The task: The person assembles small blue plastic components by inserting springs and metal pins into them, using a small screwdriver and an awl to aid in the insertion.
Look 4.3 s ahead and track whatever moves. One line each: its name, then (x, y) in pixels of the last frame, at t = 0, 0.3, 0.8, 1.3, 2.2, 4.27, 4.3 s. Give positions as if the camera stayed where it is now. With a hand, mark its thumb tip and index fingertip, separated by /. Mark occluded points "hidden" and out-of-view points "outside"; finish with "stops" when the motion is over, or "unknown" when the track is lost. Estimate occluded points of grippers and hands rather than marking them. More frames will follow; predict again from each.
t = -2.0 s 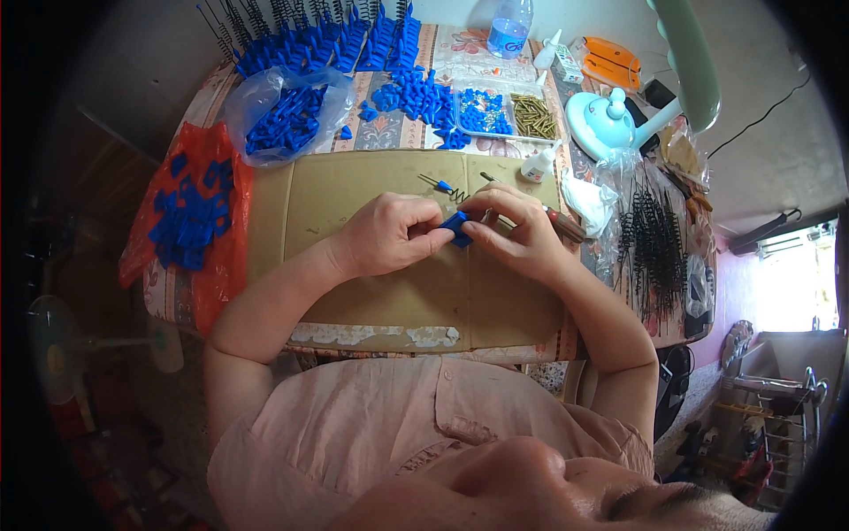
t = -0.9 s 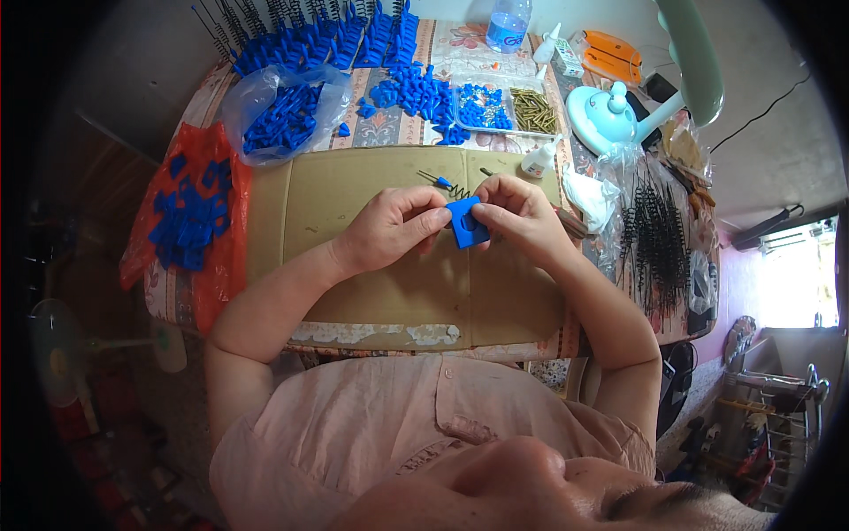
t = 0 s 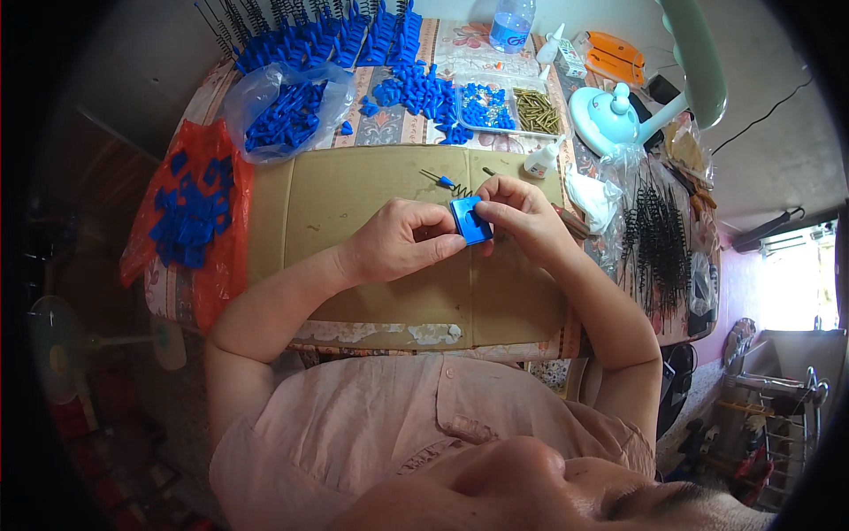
blue plastic slotted base: (471, 220) (472, 225) (471, 228) (467, 234) (462, 248) (448, 210) (448, 208)
left hand: (456, 243)/(449, 248) (454, 235)/(447, 242) (447, 215)/(442, 230) (442, 223)/(439, 238) (455, 233)/(456, 230) (443, 202)/(452, 197) (441, 200)/(450, 195)
right hand: (479, 207)/(477, 207) (478, 210)/(476, 211) (477, 215)/(477, 211) (474, 222)/(471, 215) (464, 235)/(469, 231) (469, 227)/(469, 216) (468, 229)/(468, 216)

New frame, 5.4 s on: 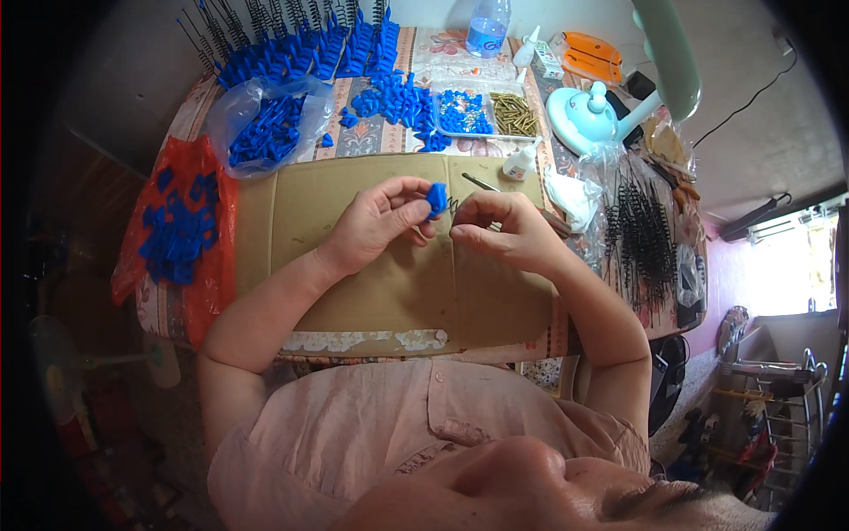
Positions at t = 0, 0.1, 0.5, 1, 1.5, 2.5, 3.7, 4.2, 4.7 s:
blue plastic slotted base: (435, 200) (424, 191) (403, 163) (406, 168) (404, 169) (420, 186) (431, 197) (434, 200) (414, 232)
brass pin: hidden hidden hidden hidden hidden (442, 189) (452, 204) (453, 205) (431, 229)
left hand: (425, 206)/(436, 192) (413, 191)/(430, 185) (387, 161)/(409, 158) (390, 165)/(411, 161) (378, 163)/(411, 167) (395, 179)/(425, 178) (414, 190)/(438, 191) (418, 193)/(439, 194) (374, 166)/(384, 169)
right hand: (455, 230)/(459, 229) (469, 228)/(472, 227) (536, 106)/(533, 99) (523, 114)/(527, 109) (536, 89)/(543, 88) (458, 197)/(461, 188) (453, 211)/(456, 202) (455, 211)/(462, 204) (441, 237)/(446, 228)

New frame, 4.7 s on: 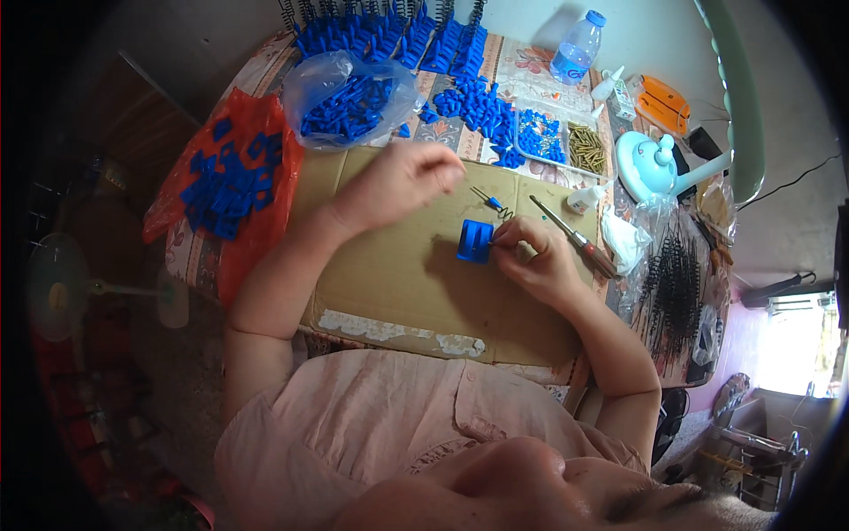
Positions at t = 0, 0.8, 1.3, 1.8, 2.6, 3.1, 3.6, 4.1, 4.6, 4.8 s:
blue plastic slotted base: (475, 242) (454, 258) (453, 258) (455, 260) (460, 256) (455, 258) (453, 256) (463, 249) stops
brass pin: (492, 243) (471, 258) (469, 260) hidden hidden hidden hidden hidden hidden hidden
blue plastic lever: hidden hidden (444, 228) (451, 247) (452, 250) (453, 252) (448, 263) (454, 247) (458, 238) (457, 232)
left hand: (454, 171)/(461, 175) (359, 108)/(358, 99) (436, 229)/(447, 218) (445, 251)/(454, 239) (447, 269)/(460, 259) (447, 267)/(463, 237) (443, 268)/(462, 240) (452, 257)/(466, 239) (453, 255)/(469, 235) (451, 248)/(467, 231)
right hand: (499, 252)/(506, 245) (479, 266)/(484, 259) (478, 268)/(478, 260) (475, 269)/(475, 259) (477, 267)/(475, 258) (476, 268)/(475, 258) (475, 267)/(476, 260) (480, 268)/(484, 258) stops

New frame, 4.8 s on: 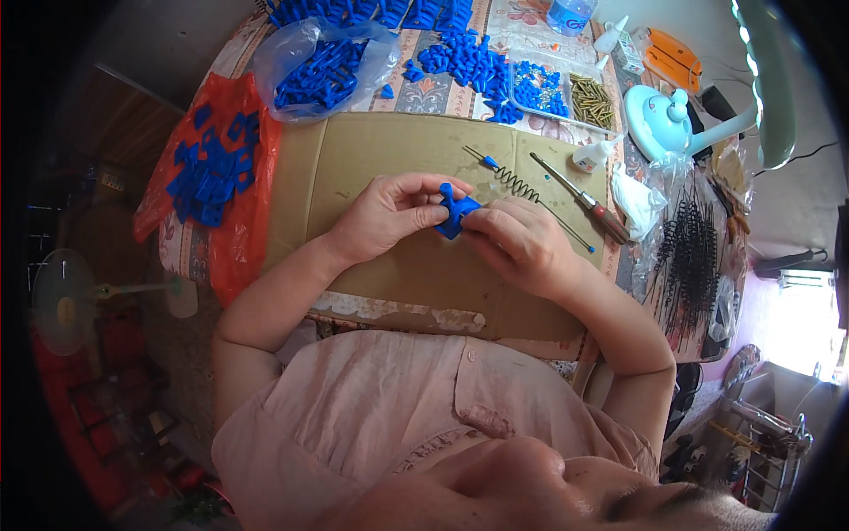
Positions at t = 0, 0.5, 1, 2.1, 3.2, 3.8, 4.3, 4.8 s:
brass pin: hidden (475, 212) (463, 225) (464, 222) (464, 223) (467, 222) stops
blue plastic lever: (448, 196) (437, 182) (439, 186) (451, 207) hidden (459, 212) (444, 200) (454, 208)
left hand: (443, 214)/(460, 195) (431, 194)/(459, 189) (433, 198)/(459, 193) (447, 218)/(453, 200) (444, 214)/(451, 183) (439, 222)/(458, 205) (443, 209)/(454, 198) (448, 216)/(457, 207)
right hand: (476, 240)/(472, 225) (488, 236)/(490, 227) (480, 248)/(478, 236) (482, 238)/(481, 228) (480, 238)/(482, 230) (482, 236)/(481, 231) (483, 232)/(483, 221) (482, 235)/(488, 231)

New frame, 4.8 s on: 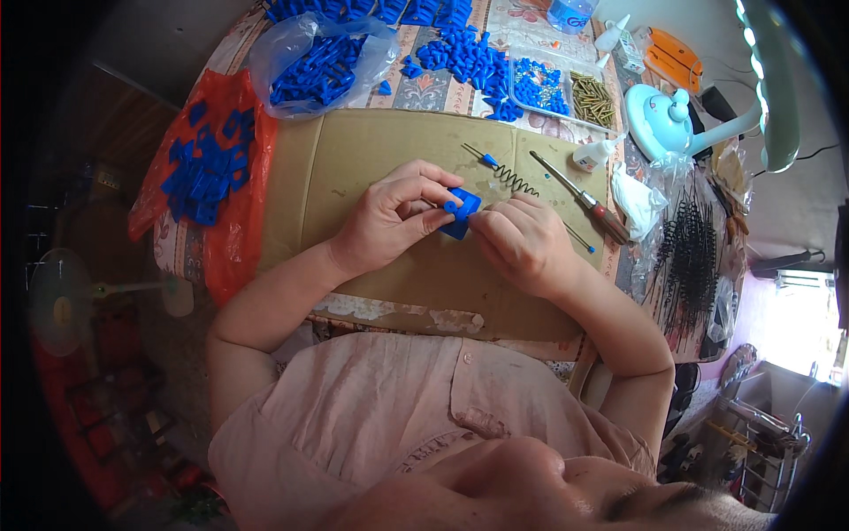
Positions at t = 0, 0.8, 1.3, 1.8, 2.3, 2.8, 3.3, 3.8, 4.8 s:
blue plastic slotted base: (460, 212) (457, 213) (457, 215) (459, 202) (457, 215) (458, 211) (449, 199) (444, 202) (457, 212)
blue plastic lever: (452, 207) (454, 209) (459, 206) (463, 214) (463, 222) (450, 197) (439, 172) (436, 175) (445, 194)
left hand: (446, 216)/(456, 206) (448, 217)/(457, 202) (446, 215)/(458, 197) (449, 217)/(459, 171) (453, 229)/(464, 188) (445, 215)/(463, 187) (428, 183)/(459, 184) (426, 186)/(458, 185) (442, 208)/(464, 190)

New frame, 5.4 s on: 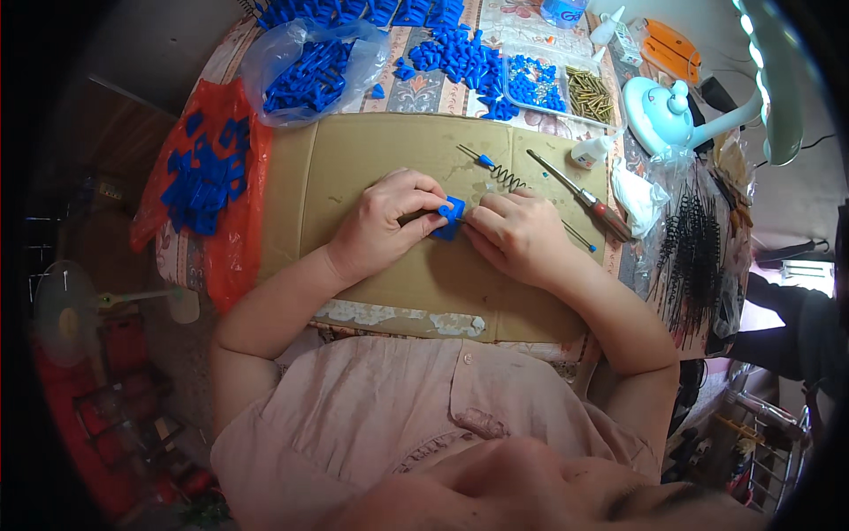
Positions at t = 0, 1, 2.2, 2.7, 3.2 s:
left hand: (436, 218)/(444, 209) (441, 224)/(447, 214) (444, 228)/(450, 213) (433, 232)/(440, 221) (415, 192)/(426, 183)
right hand: (474, 231)/(483, 228) (475, 238)/(485, 235) (468, 242)/(475, 227) (462, 234)/(469, 215) (464, 246)/(465, 218)

